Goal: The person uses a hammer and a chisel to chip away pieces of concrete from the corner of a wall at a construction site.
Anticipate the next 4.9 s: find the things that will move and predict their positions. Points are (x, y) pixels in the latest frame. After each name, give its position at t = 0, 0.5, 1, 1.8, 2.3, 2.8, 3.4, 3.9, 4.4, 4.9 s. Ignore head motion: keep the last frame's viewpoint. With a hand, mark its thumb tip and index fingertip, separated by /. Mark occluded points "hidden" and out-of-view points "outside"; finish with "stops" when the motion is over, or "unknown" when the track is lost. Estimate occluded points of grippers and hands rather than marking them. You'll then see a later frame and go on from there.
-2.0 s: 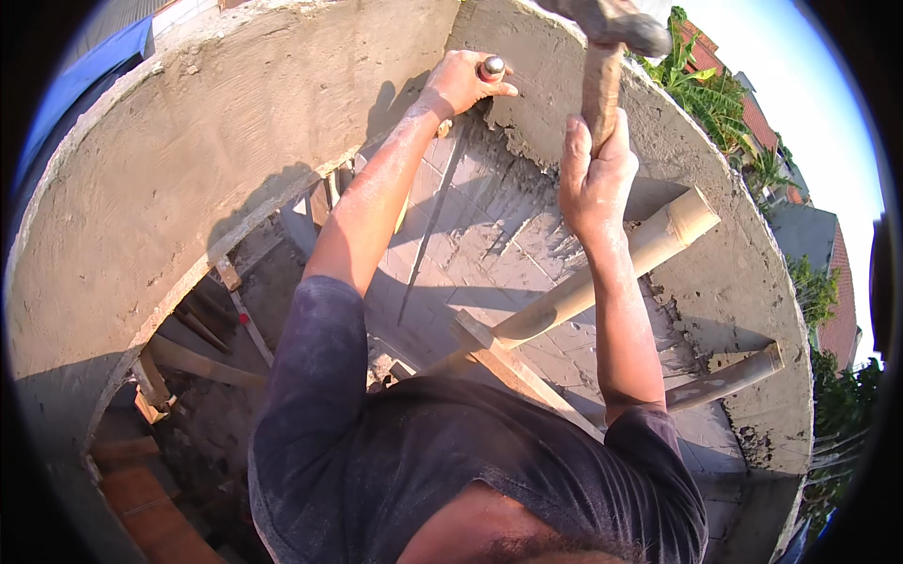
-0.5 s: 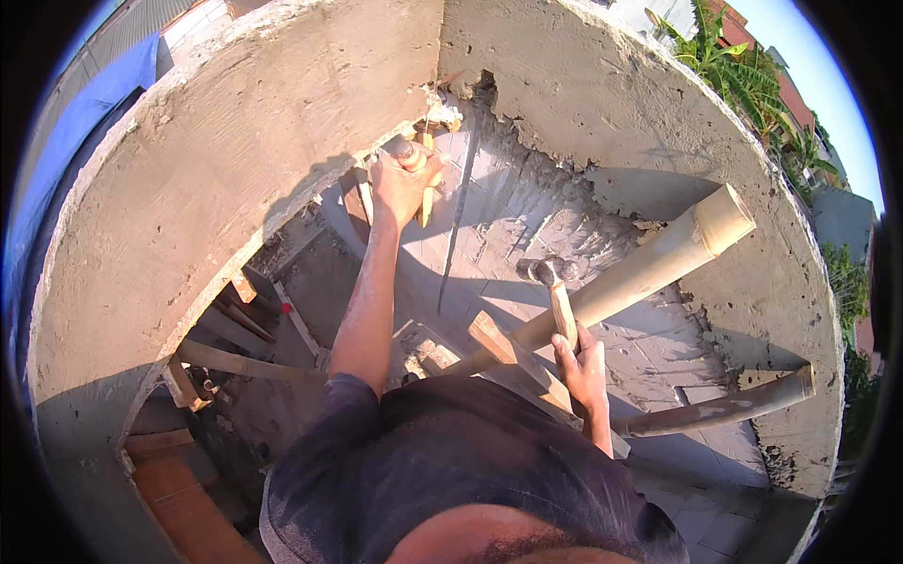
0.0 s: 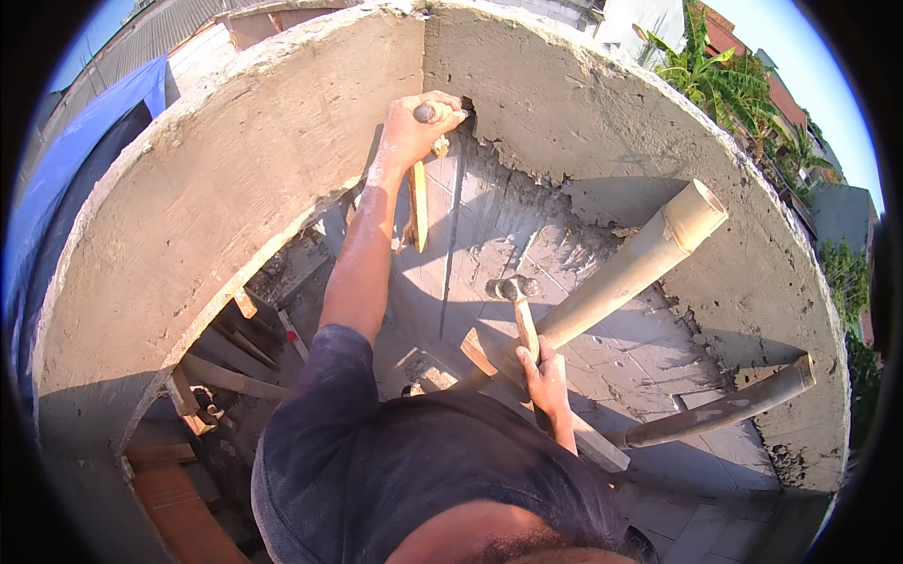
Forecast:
ball-peen hammer with wooden handle: (526, 327) (517, 330) (544, 294) (595, 41) (610, 42) (623, 27) (534, 58) (548, 326) (527, 367) (529, 362)
chisel with orange handle and metal cap: (435, 113) (427, 123) (467, 95) (476, 83) (473, 84) (478, 87) (476, 89) (470, 98) (440, 106) (424, 115)
left hand: (461, 116)/(457, 111) (446, 122)/(440, 114) (479, 106)/(471, 89) (486, 98)/(475, 80) (486, 97)/(471, 75) (490, 100)/(477, 78) (492, 103)/(481, 81) (493, 98)/(475, 94) (447, 94)/(444, 101) (435, 108)/(438, 107)
right hand: (518, 348)/(525, 351) (512, 353)/(522, 350) (535, 323)/(541, 327) (583, 3)/(559, 50) outside outside (531, 89)/(556, 100) (533, 358)/(543, 355) (523, 388)/(535, 386) (525, 385)/(538, 382)

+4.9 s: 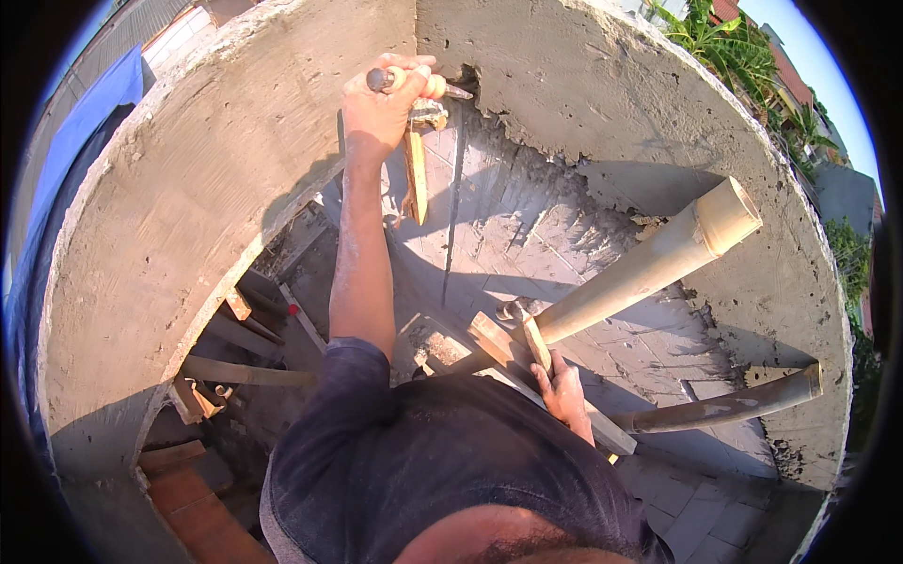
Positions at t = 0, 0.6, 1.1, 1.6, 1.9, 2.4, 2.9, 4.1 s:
ball-peen hammer with wooden handle: (536, 343) (523, 321) (539, 79) (522, 84) (535, 83) (586, 244) (585, 310) outside
chisel with orange handle and metal cap: (420, 85) (444, 57) (464, 56) (464, 64) (462, 48) (443, 55) (429, 96) (467, 19)
left hand: (433, 76)/(436, 76) (474, 57)/(461, 52) (490, 65)/(477, 48) (502, 69)/(482, 50) (497, 56)/(478, 48) (460, 54)/(444, 70) (435, 83)/(438, 87) outside/(479, 27)
right hand: (532, 368)/(545, 364) (521, 351)/(533, 342) (535, 136)/(561, 131) (529, 128)/(556, 127) (536, 128)/(563, 131) (567, 283)/(566, 286) (571, 344)/(568, 345) (621, 120)/(637, 91)

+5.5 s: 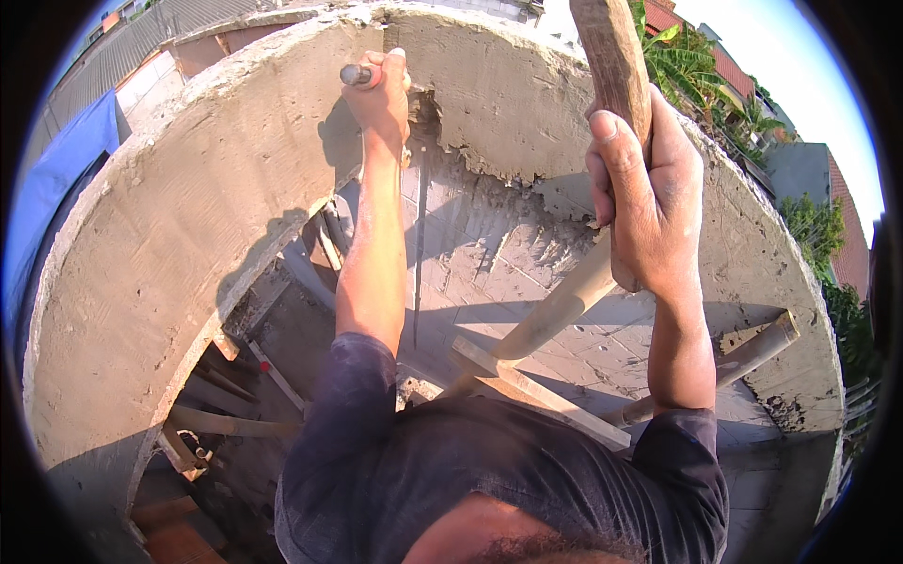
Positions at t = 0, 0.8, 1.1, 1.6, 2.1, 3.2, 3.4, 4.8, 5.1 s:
ball-peen hammer with wooden handle: (614, 56) (481, 297) (498, 287) (350, 222) (419, 130) (476, 58) (460, 81) (527, 72) (498, 45)
chisel with orange handle and metal cap: (371, 78) (364, 130) (381, 116) (383, 103) (389, 89) (410, 74) (408, 69) (421, 66) (421, 68)
left hand: (401, 50)/(394, 65) (378, 109)/(385, 110) (401, 99)/(401, 99) (409, 93)/(409, 96) (414, 86)/(412, 97) (433, 72)/(410, 79) stops
right hand: (601, 112)/(596, 102) (483, 328)/(490, 323) (494, 321)/(503, 314) (411, 256)/(438, 205) (428, 187)/(445, 162) (465, 106)/(492, 99) (469, 111)/(500, 114) (472, 13)/outside (459, 35)/outside

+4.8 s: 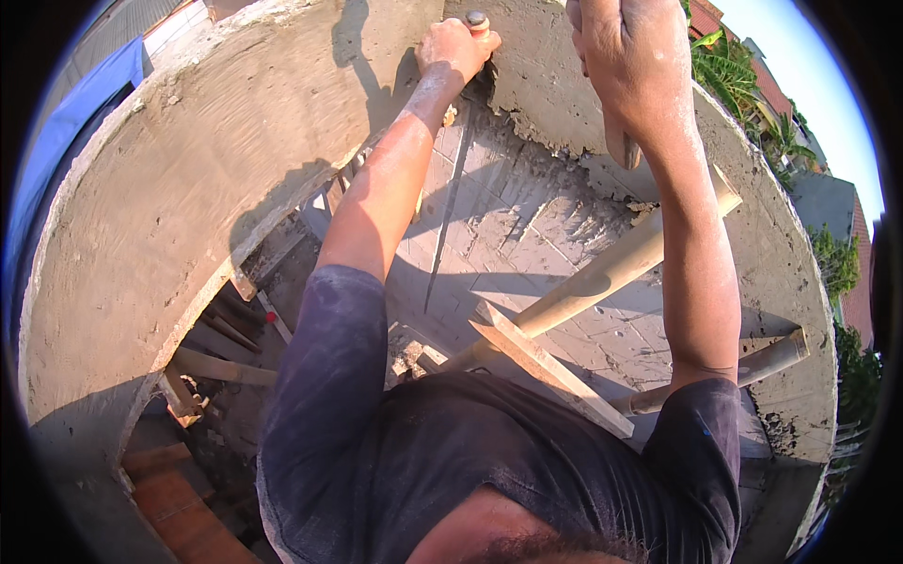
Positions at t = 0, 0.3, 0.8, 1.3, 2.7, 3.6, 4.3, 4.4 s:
ball-peen hammer with wooden handle: (604, 49) (575, 19) (566, 155) (554, 314) (514, 320) (511, 321) (504, 304) (508, 297)
chisel with orange handle and metal cap: (477, 31) (477, 33) (456, 93) (447, 64) (447, 49) (444, 79) (476, 50) (484, 57)
left hand: (492, 38)/(465, 38) (491, 37)/(465, 37) (472, 89)/(462, 83) (451, 52)/(448, 62) (468, 47)/(460, 53) (469, 67)/(456, 82) (501, 58)/(469, 48) (504, 66)/(479, 48)
right hand: outside (541, 2)/outside (565, 183)/(566, 195) (552, 333)/(544, 344) (515, 337)/(519, 330) (514, 338)/(517, 333) (507, 330)/(513, 329) (511, 323)/(515, 323)

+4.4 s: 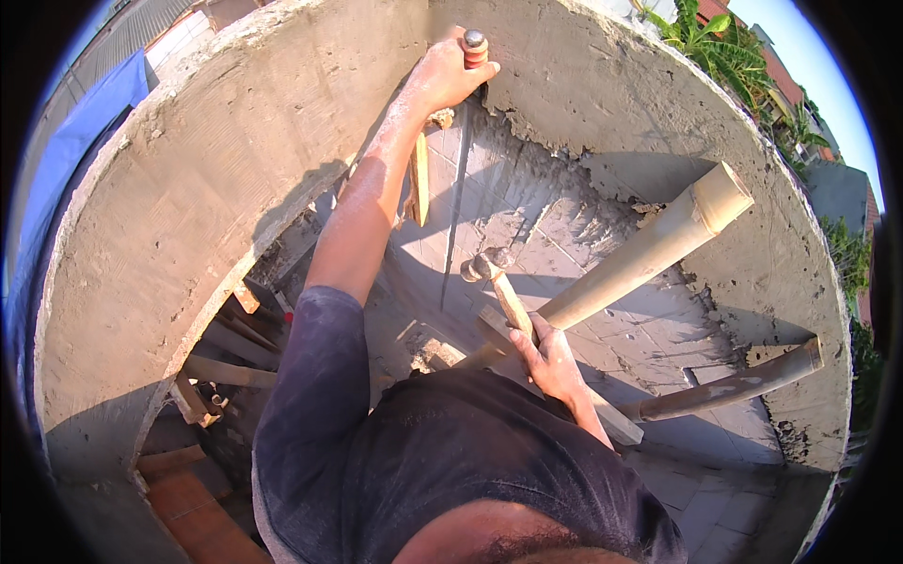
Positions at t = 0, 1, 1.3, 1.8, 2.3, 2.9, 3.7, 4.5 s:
ball-peen hammer with wooden handle: (511, 303) (521, 83) (549, 66) (584, 307) (572, 289) (717, 138) (568, 102) (510, 43)
chisel with orange handle and metal cap: (476, 55) (486, 60) (484, 63) (472, 69) (466, 55) (483, 55) (450, 52) (470, 47)
left hand: (496, 63)/(469, 45) (506, 68)/(487, 56) (501, 73)/(483, 53) (476, 72)/(466, 61) (477, 63)/(482, 50) (481, 66)/(492, 50) (471, 52)/(461, 43) (492, 51)/(476, 36)
right hand: (512, 331)/(519, 329) (526, 107)/(551, 110) (532, 103)/(553, 108) (574, 337)/(571, 333) (568, 318)/(560, 320) (663, 179)/(645, 147) (551, 141)/(561, 146) (518, 64)/(549, 73)

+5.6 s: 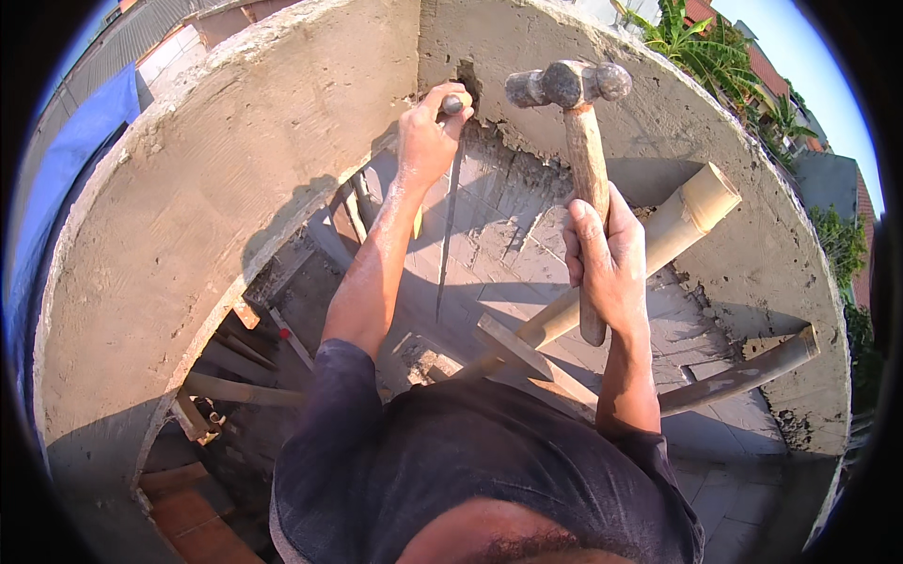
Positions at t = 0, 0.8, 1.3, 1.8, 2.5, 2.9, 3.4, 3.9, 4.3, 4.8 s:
ball-peen hammer with wooden handle: (587, 162) (589, 161) (604, 166) (611, 120) (535, 26) (578, 183) (588, 281) (545, 296) (543, 316) (532, 332)
chisel with orange handle and metal cap: (454, 106) (427, 81) (443, 66) (451, 55) (461, 58) (480, 80) (441, 122) (426, 116) (433, 120) (444, 87)
left hand: (469, 106)/(463, 87) (431, 62)/(421, 68) (447, 73)/(443, 61) (462, 66)/(450, 57) (486, 68)/(468, 55) (493, 94)/(479, 72) (453, 109)/(442, 105) (421, 113)/(421, 106) (447, 109)/(443, 104) (464, 94)/(460, 93)
right hand: (575, 202)/(574, 218) (577, 199)/(568, 206) (589, 205)/(582, 213) (602, 156)/(585, 156) (515, 54)/(540, 57) (565, 220)/(558, 232) (582, 309)/(576, 315) (543, 320)/(540, 327) (543, 337)/(539, 344) (532, 355)/(533, 360)

